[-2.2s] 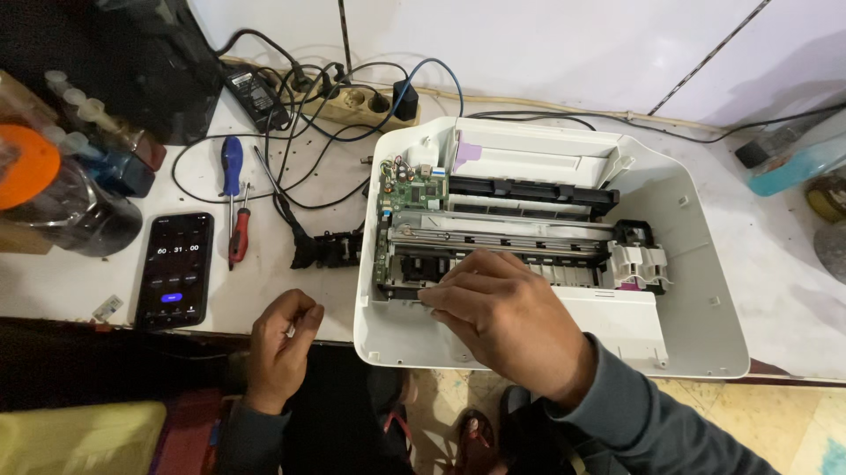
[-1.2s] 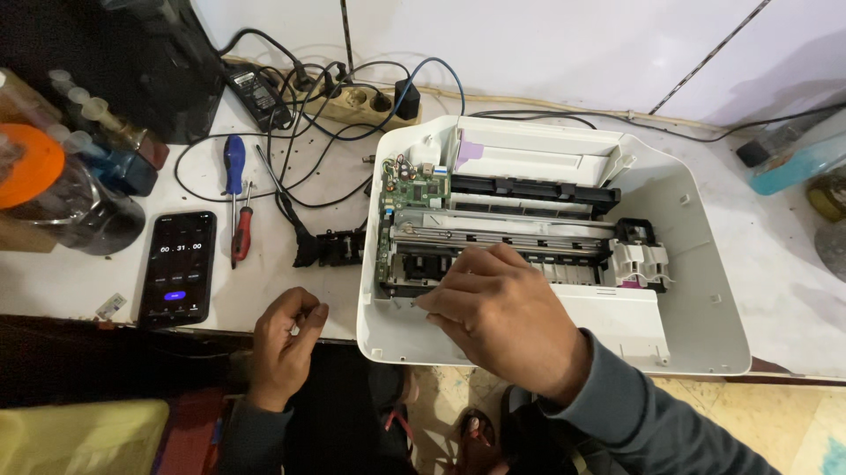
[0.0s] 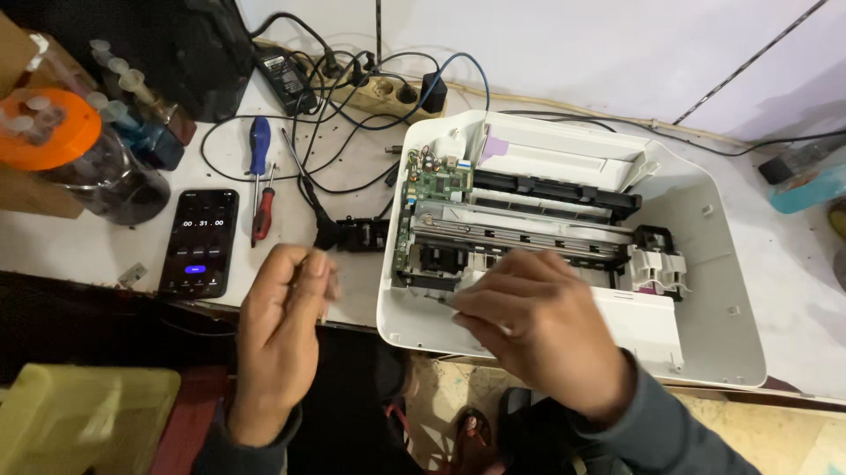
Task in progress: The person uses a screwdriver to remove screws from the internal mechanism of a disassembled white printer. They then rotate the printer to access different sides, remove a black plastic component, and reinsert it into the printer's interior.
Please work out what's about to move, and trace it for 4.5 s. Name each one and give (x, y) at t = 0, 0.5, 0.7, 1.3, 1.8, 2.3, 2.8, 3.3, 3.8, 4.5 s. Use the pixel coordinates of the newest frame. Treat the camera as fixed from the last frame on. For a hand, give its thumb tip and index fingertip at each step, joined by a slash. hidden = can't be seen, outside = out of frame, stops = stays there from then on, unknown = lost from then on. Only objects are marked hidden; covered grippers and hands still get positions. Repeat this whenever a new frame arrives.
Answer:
thin black screwdriver with red cap: (456, 303) (437, 298) (448, 297) (513, 318) (446, 297) (443, 299) (494, 300) (513, 301) (437, 298) (441, 263)
left hand: (317, 265)/(335, 281) (335, 313)/(353, 309) (350, 304)/(362, 305) (446, 332)/(441, 277) (360, 290)/(379, 318) (366, 299)/(379, 317) (415, 326)/(419, 304) (397, 315)/(408, 308) (361, 306)/(370, 332) (360, 316)/(379, 338)
right hand: (453, 319)/(452, 303) (436, 312)/(436, 298) (444, 311)/(444, 295) (527, 352)/(517, 291) (446, 311)/(440, 299) (443, 312)/(439, 297) (491, 318)/(487, 285) (510, 334)/(518, 297) (429, 309)/(429, 307) (438, 275)/(439, 258)

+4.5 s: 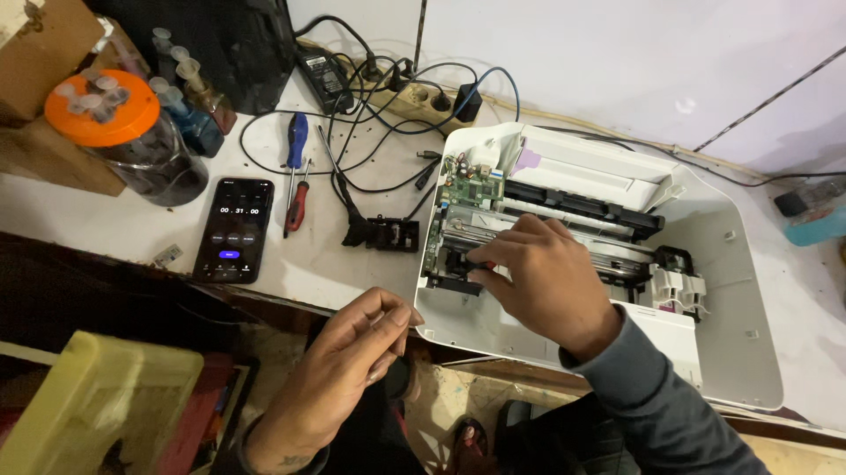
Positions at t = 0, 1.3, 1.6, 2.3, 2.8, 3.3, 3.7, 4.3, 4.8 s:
thin black screwdriver with red cap: (476, 267) (514, 246) (532, 267) (543, 316) (478, 294) (481, 294) (530, 297) (506, 368) (490, 295)
bunch of small silver screws: hidden hidden hidden hidden (366, 346) (374, 344) (395, 343) hidden hidden
left hand: (404, 310)/(418, 333) (411, 302)/(419, 313) (416, 297)/(437, 284) (396, 308)/(416, 298) (371, 320)/(397, 309) (381, 314)/(403, 309) (402, 310)/(419, 306) (432, 339)/(447, 352) (385, 336)/(413, 326)
right hand: (472, 278)/(474, 261) (500, 255)/(503, 238) (530, 278)/(529, 251) (544, 336)/(543, 299) (473, 299)/(480, 290) (477, 303)/(481, 289) (522, 308)/(525, 286) (505, 394)/(500, 358) (484, 303)/(485, 287)

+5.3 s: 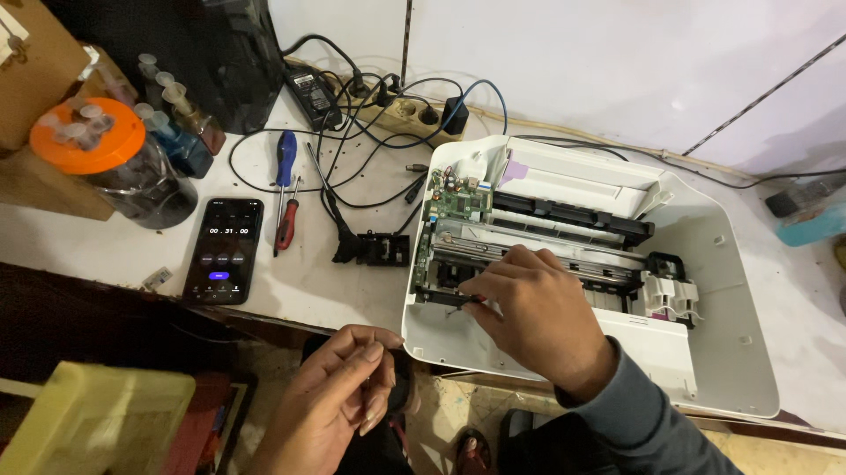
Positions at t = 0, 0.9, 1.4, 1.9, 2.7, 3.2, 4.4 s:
white printer with open top: (584, 270) (584, 270) (584, 270) (584, 270) (584, 270) (584, 270) (746, 284)
thin black screwdriver with red cap: (473, 301) (519, 353) (545, 387) outside (831, 407) (779, 467) hidden
left hand: (375, 349)/(400, 349) (389, 332)/(427, 329) (416, 377)/(437, 379) (346, 315)/(373, 312) (392, 265)/(409, 270) (699, 230)/(665, 258) (739, 415)/(672, 379)
right hand: (464, 311)/(466, 293) (518, 387)/(526, 340) (574, 419)/(582, 377) outside (828, 423)/(781, 423) outside/(747, 474) outside

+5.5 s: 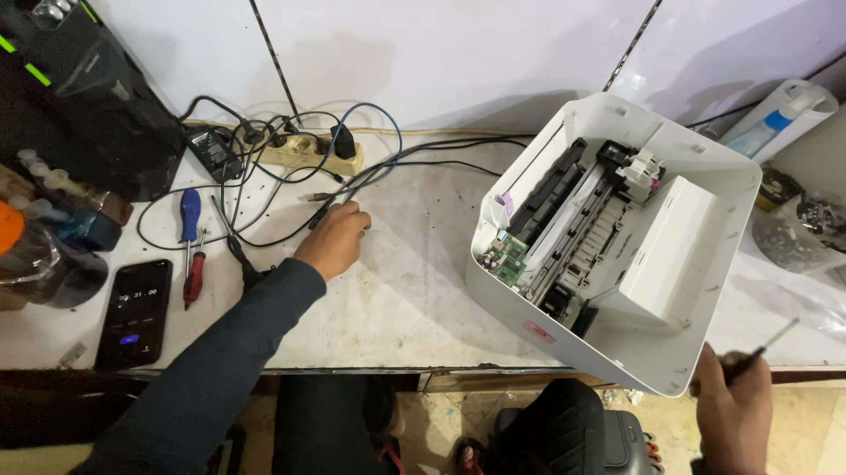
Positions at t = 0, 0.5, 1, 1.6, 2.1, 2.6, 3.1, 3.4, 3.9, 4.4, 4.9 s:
white printer with open top: (613, 245) (613, 245) (613, 245) (608, 268) (532, 240) (524, 226) (526, 223) (524, 223) (536, 226) (527, 229) (527, 230)
thin black screwdriver with red cap: (749, 359) (721, 308) (719, 311) hidden hidden (726, 289) stops
left hand: (357, 232)/(368, 227) (312, 204)/(328, 174) (431, 232)/(502, 196) (521, 370)/(517, 356) (629, 383)/(643, 356) (567, 356)/(562, 315) (477, 292)/(479, 287) (476, 294)/(475, 287) (505, 280)/(501, 270) (484, 290)/(489, 280) (459, 305)/(442, 284)
right hand: (704, 348)/(720, 370) (705, 315)/(714, 313) (716, 308)/(728, 288) (761, 367)/(772, 323) (701, 181)/(679, 188) (751, 365)/(717, 367) (560, 452)/(551, 456) (563, 444)/(555, 450) (565, 445)/(557, 448) (569, 444)/(562, 445) (639, 393)/(674, 371)

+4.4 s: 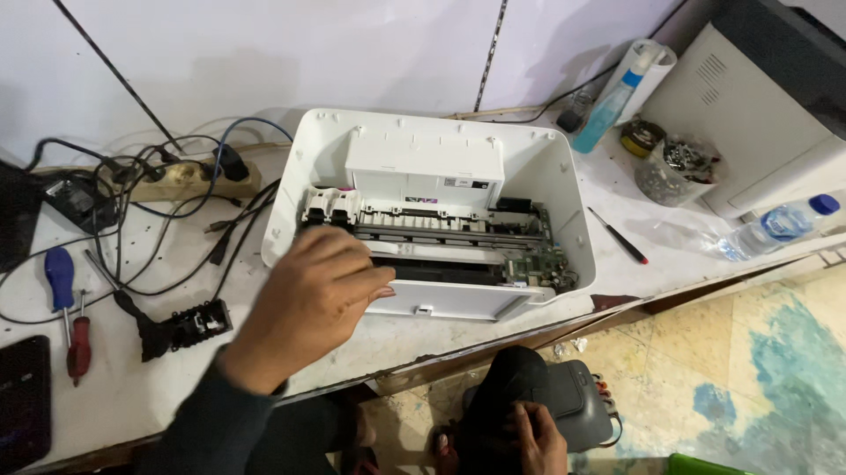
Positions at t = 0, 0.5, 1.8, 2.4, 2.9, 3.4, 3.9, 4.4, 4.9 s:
white printer with open top: (431, 219) (434, 220) (436, 233) (458, 222) (447, 165) (438, 134) (456, 134) (471, 133) (459, 131)
black plastic printer component: (198, 323) (198, 323) (198, 323) (198, 323) (198, 323) (198, 323) (198, 323) (202, 319) (283, 312)
left hand: (390, 290)/(392, 280) (375, 309)/(353, 292) (390, 274)/(333, 285) (390, 163)/(314, 194) (372, 46)/(308, 51) (363, 19)/(340, 35) (205, 137)/(192, 144) (208, 343)/(195, 298) (291, 335)/(283, 295)
right hand: (520, 411)/(515, 414) (559, 351)/(586, 323) (575, 297)/(586, 278) (624, 224)/(636, 227) (595, 106)/(620, 139) (494, 85)/(491, 26) unknown

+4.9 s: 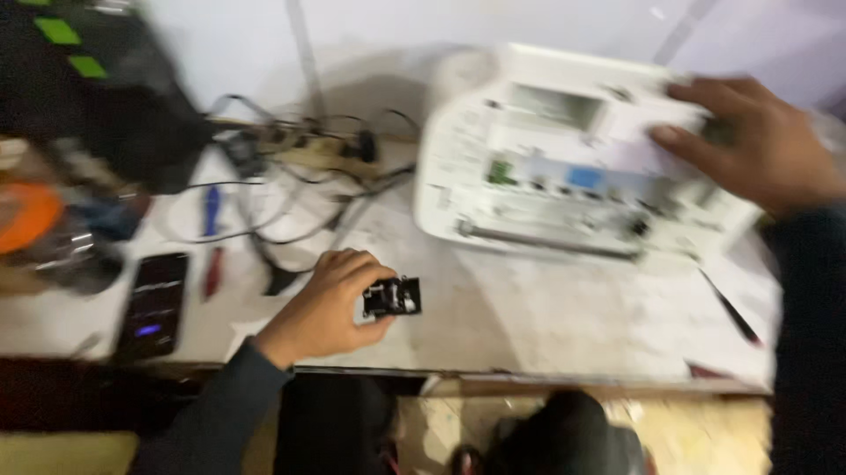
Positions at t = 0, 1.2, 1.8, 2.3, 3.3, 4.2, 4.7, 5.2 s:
white printer with open top: (588, 165) (606, 170) (600, 165) stops
black plastic printer component: (393, 297) (541, 326) (513, 323) (552, 315) (575, 284) (583, 314) (554, 308) (566, 310)
left hand: (395, 320)/(396, 282) (607, 117)/(609, 79) (600, 101)/(603, 74) stops
right hand: (663, 134)/(672, 89) (685, 133)/(741, 70) (519, 352)/(533, 301) (576, 339)/(585, 308) (599, 301)/(591, 294) (585, 305)/(578, 281) (548, 299)/(540, 278) (563, 335)/(574, 285)

